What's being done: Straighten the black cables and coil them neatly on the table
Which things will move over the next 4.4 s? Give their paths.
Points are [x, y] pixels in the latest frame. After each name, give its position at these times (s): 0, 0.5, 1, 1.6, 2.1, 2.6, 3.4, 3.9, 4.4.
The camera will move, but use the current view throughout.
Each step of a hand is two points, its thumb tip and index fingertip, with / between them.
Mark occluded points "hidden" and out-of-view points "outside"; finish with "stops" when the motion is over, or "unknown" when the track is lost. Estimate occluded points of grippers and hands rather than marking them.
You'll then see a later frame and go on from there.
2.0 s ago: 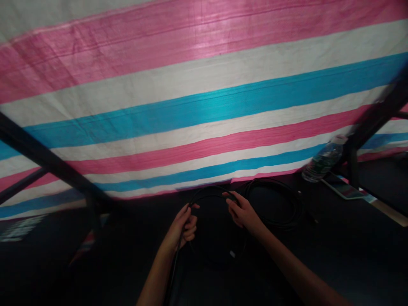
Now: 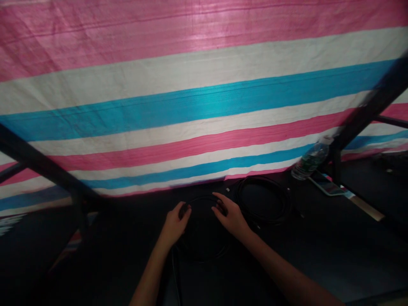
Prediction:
black cable with silver plugs: [202, 198] [204, 185] [204, 199] [198, 222] [191, 261] [207, 211] [209, 247] [210, 232] [207, 218]
left hand: [192, 210]/[191, 208] [188, 210]/[184, 199] [192, 210]/[193, 203] [195, 210]/[197, 202] [195, 211]/[193, 200] [207, 224]/[207, 215] [197, 217]/[197, 217] [193, 209]/[195, 208] [186, 203]/[185, 200]
right hand: [214, 208]/[212, 197] [225, 192]/[223, 198] [217, 202]/[214, 196] [206, 233]/[199, 223] [197, 248]/[197, 234] [214, 203]/[218, 206] [214, 208]/[209, 220] [218, 202]/[220, 201] [224, 191]/[225, 196]

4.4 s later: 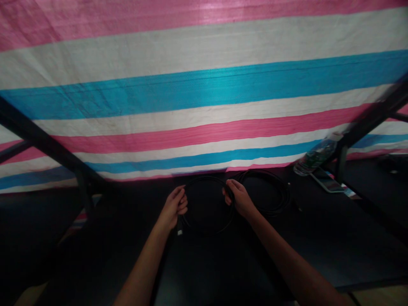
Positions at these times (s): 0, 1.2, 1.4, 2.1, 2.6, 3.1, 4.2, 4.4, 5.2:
black cable with silver plugs: [208, 206] [202, 204] [200, 204] [195, 206] [191, 206] [187, 206] [177, 202] stops
left hand: [188, 190]/[187, 188] [185, 192]/[184, 184] [181, 192]/[181, 185] [177, 195]/[176, 192] [172, 196]/[171, 194] [166, 197]/[167, 193] [199, 200]/[203, 197] [197, 199]/[202, 196] [196, 199]/[199, 194]
right hand: [225, 181]/[226, 186] [218, 191]/[216, 184] [218, 195]/[214, 188] [216, 198]/[213, 194] [214, 201]/[209, 195] [211, 205]/[207, 196] [279, 184]/[283, 181] [280, 182]/[281, 181] [288, 172]/[287, 174]

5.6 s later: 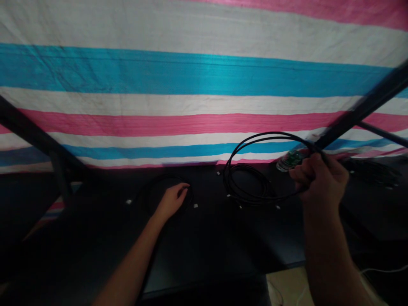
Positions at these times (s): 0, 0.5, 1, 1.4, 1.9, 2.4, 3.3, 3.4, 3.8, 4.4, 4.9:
black cable with silver plugs: [271, 167] [245, 167] [209, 217] [202, 222] [198, 228] [189, 228] [200, 216] [201, 216] [204, 228] [209, 229] [187, 228]
left hand: [187, 190]/[191, 186] [183, 187]/[200, 188] [181, 181]/[190, 186] [188, 189]/[191, 191] [187, 193]/[188, 195] [187, 206]/[188, 208] [190, 213]/[184, 218] [188, 215]/[181, 220] [181, 222]/[173, 226] [198, 218]/[200, 215] [178, 188]/[173, 174]
right hand: [308, 153]/[301, 152] [283, 148]/[273, 149] [214, 179]/[211, 184] [211, 186]/[206, 194] [213, 194]/[207, 194] [212, 211]/[203, 209] [224, 214]/[214, 215] [227, 211]/[219, 212] [253, 224]/[256, 230] [263, 200]/[259, 196] [210, 187]/[209, 193]

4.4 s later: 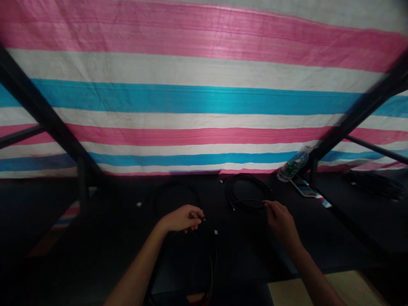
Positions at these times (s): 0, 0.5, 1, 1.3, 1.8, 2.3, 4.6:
black cable with silver plugs: [214, 229] [194, 227] [193, 231] [191, 230] [192, 229] [192, 229] [198, 209]
left hand: [203, 221]/[205, 220] [185, 192]/[182, 178] [197, 201]/[196, 205] [189, 196]/[184, 209] [184, 192]/[181, 199] [190, 196]/[182, 208] [181, 204]/[181, 209]
right hand: [264, 207]/[261, 204] [214, 192]/[213, 199] [204, 206]/[201, 211] [201, 206]/[199, 210] [230, 183]/[229, 193] [224, 186]/[226, 198] unknown

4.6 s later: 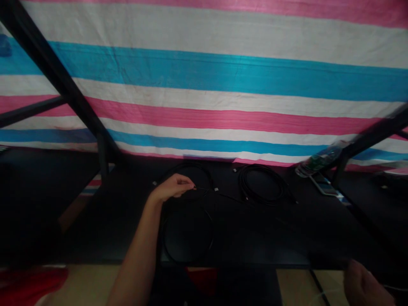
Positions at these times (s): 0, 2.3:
black cable with silver plugs: [214, 194] [234, 210]
left hand: [197, 187]/[195, 192] [98, 216]/[93, 232]

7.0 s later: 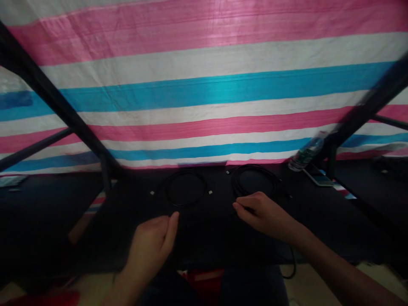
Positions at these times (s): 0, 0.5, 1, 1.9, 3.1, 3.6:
black cable with silver plugs: [207, 218] [177, 219] [194, 212] [199, 211] hidden [222, 147]
right hand: [235, 205]/[251, 217] [263, 190]/[278, 202] [254, 192]/[268, 205] [261, 189]/[271, 197] unknown

